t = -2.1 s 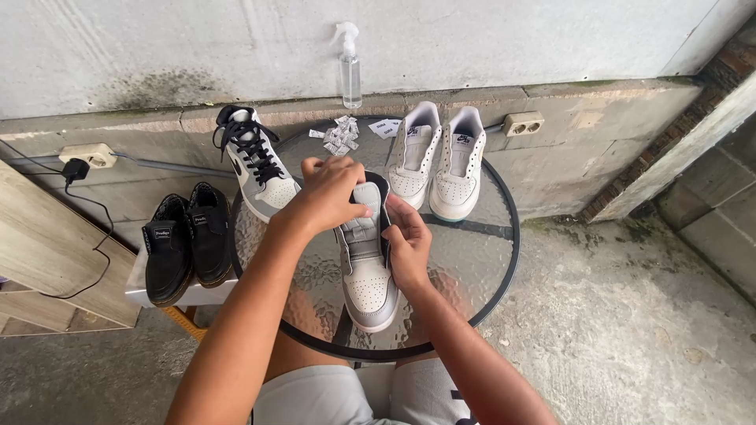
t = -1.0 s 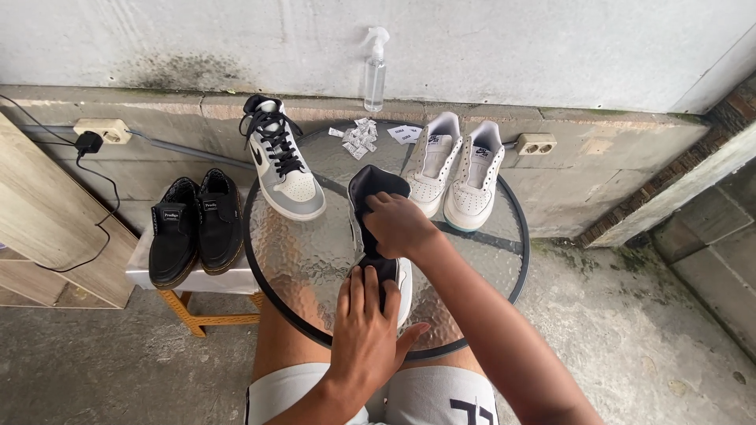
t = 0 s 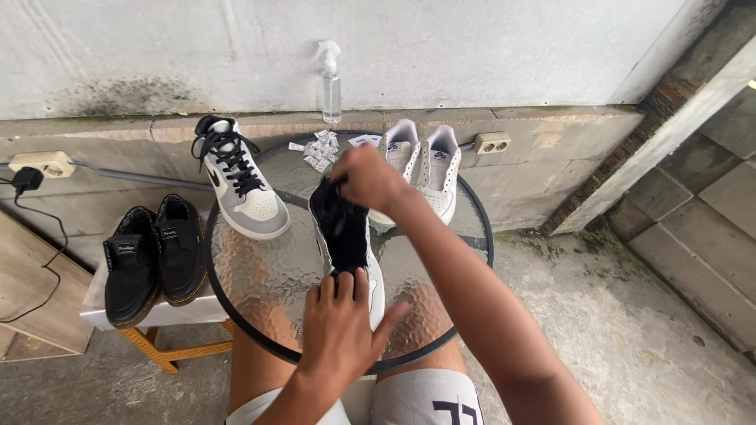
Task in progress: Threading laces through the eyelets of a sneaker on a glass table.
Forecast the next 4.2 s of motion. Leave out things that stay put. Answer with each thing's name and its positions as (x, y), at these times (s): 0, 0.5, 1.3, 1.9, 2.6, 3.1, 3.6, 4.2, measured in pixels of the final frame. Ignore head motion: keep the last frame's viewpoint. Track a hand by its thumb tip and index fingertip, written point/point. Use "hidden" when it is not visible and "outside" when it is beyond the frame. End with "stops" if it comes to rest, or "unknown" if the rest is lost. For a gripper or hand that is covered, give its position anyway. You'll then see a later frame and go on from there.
unlaced grey and white high-top sneaker: (348, 250) (348, 255) (327, 238) (326, 238) (331, 234) (347, 227) (346, 227) (364, 226)
loose black shoelace: (337, 201) (344, 117) (376, 238) (397, 246) stops
left hand: (406, 303)/(356, 275) (379, 276)/(358, 279) (362, 263)/(338, 252) (361, 268)/(340, 265) (342, 245)/(325, 222) (319, 218)/(316, 205) (314, 212)/(317, 193) (343, 210)/(332, 186)
right hand: (347, 182)/(337, 191) (357, 100)/(352, 91) (387, 240)/(377, 224) (332, 229)/(355, 203) (350, 228)/(371, 203) (383, 222)/(376, 202) (382, 223)/(379, 203) (382, 222)/(371, 212)

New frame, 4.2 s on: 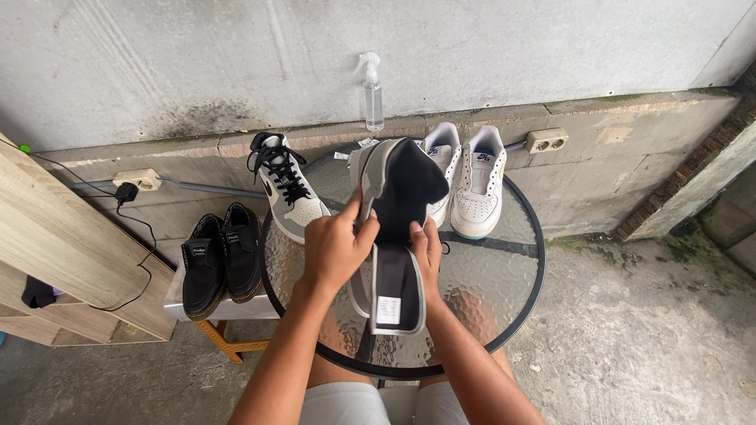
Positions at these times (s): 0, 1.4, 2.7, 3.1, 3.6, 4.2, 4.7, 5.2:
unlaced grey and white high-top sneaker: (396, 230) (353, 261) (356, 252) (358, 251) (361, 250) (363, 245) (370, 215) (365, 215)
loose black shoelace: (445, 248) (445, 248) (445, 248) (445, 248) (412, 236) (410, 238) (409, 240) (408, 252)
left hand: (371, 214)/(362, 192) (338, 245)/(325, 228) (383, 256)/(322, 227) (378, 259)/(332, 229) (380, 260)/(330, 228) (388, 258)/(330, 218) (392, 229)/(340, 192) (380, 228)/(367, 199)
right hand: (415, 226)/(405, 216) (360, 222)/(360, 218) (355, 200)/(354, 190) (361, 196)/(358, 185) (397, 263)/(409, 237) (401, 252)/(415, 258) (402, 256)/(416, 261) (403, 233)/(411, 251)

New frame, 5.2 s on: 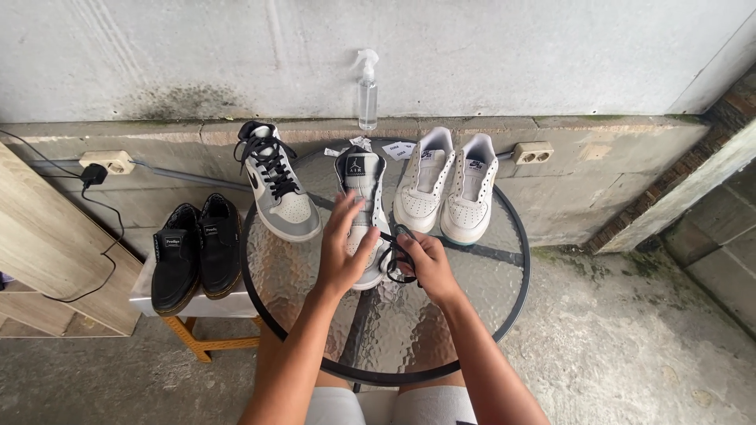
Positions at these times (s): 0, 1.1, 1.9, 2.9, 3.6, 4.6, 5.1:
loose black shoelace: (399, 255) (332, 277) (345, 272) (346, 285) (342, 281) (356, 282) (367, 281)
left hand: (378, 229)/(366, 199) (375, 187)/(368, 219) (381, 228)/(386, 207) (382, 237)/(387, 223) (255, 201)/(269, 228) (356, 222)/(369, 219) (364, 237)/(367, 241)
right hand: (399, 235)/(406, 254) (410, 279)/(364, 241) (384, 203)/(387, 236) (375, 214)/(375, 232) (447, 208)/(442, 225) (386, 226)/(380, 229) (380, 231)/(379, 247)

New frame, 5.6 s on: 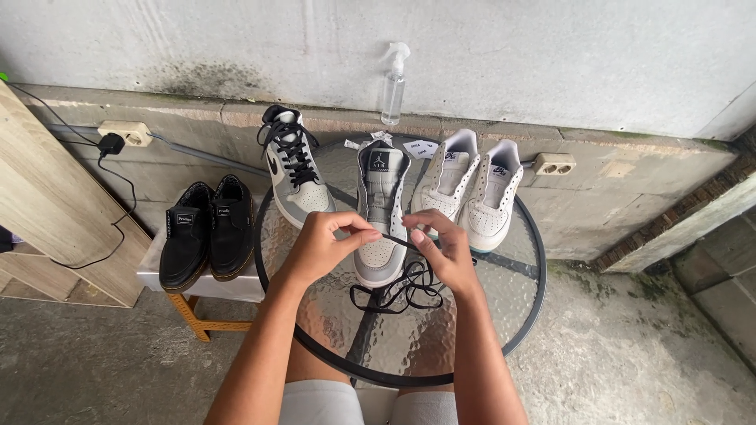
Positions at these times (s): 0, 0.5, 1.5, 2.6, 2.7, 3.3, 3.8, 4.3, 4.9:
left hand: (379, 235)/(379, 232) (369, 212)/(373, 219) (319, 201)/(322, 191) (374, 245)/(384, 240) (368, 241)/(378, 236) (383, 250)/(392, 224) (325, 213)/(334, 203) (382, 243)/(393, 237) (373, 239)/(383, 208)
right hand: (411, 231)/(404, 222) (384, 230)/(380, 248) (377, 243)/(372, 261) (387, 250)/(385, 266) (389, 249)/(385, 265) (392, 247)/(391, 262) (394, 244)/(390, 261) (391, 246)/(389, 262) (396, 239)/(392, 256)

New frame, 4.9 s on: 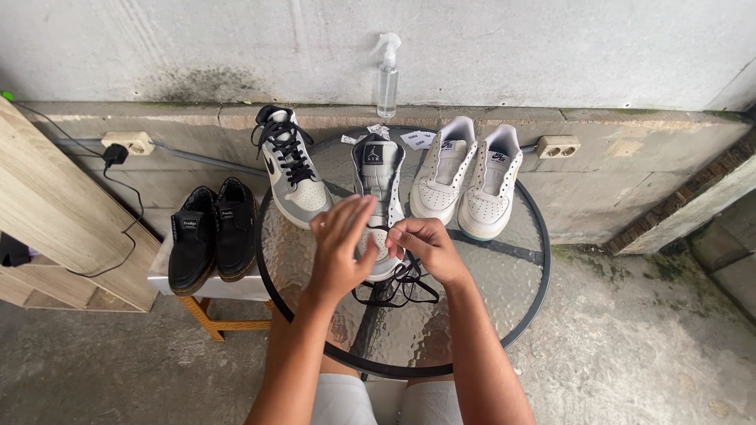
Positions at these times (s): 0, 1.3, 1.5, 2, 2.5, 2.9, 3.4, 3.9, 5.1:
loose black shoelace: (396, 281) (380, 279) (379, 281) (377, 279) (379, 277) (365, 231) (372, 236) stops
left hand: (369, 233)/(376, 201) (326, 218)/(332, 208) (329, 221)/(332, 203) (340, 225)/(349, 213) (368, 235)/(374, 220) (326, 222)/(328, 209) (358, 229)/(367, 220) (363, 230)/(357, 200) (361, 228)/(367, 220)

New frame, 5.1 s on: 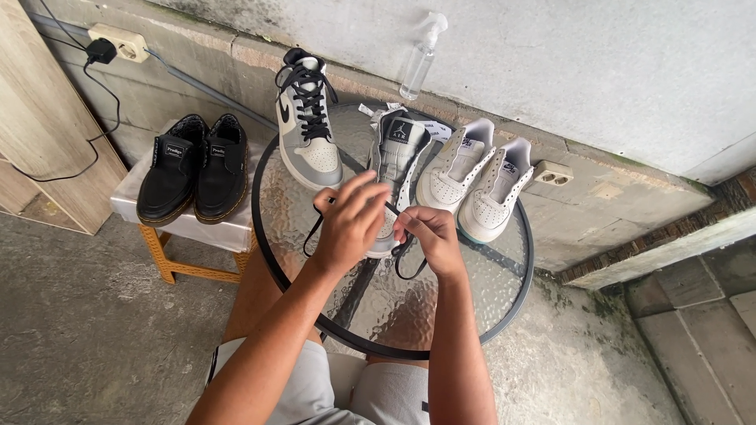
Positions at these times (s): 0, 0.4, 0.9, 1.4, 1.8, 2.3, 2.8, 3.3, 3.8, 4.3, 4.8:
loose black shoelace: (393, 214) (384, 201) (389, 204) (385, 211) (380, 200) (390, 206) (321, 221) (382, 198) (389, 203) (397, 197) (397, 196)
left hand: (380, 203)/(389, 196) (356, 197)/(361, 167) (374, 198)/(382, 195) (392, 217)/(401, 208) (347, 190)/(355, 181) (375, 201)/(388, 194) (390, 219)/(402, 200) (352, 189)/(360, 182) (373, 199)/(383, 195) (368, 197)/(375, 192) (355, 189)/(363, 180)
right hand: (400, 217)/(395, 235) (408, 214)/(400, 230) (402, 213)/(395, 231) (398, 217)/(393, 233) (405, 215)/(399, 233) (400, 214)/(394, 233) (399, 215)/(394, 232) (408, 214)/(399, 228) (404, 213)/(398, 229) (435, 200)/(428, 210) (529, 227)/(524, 236)

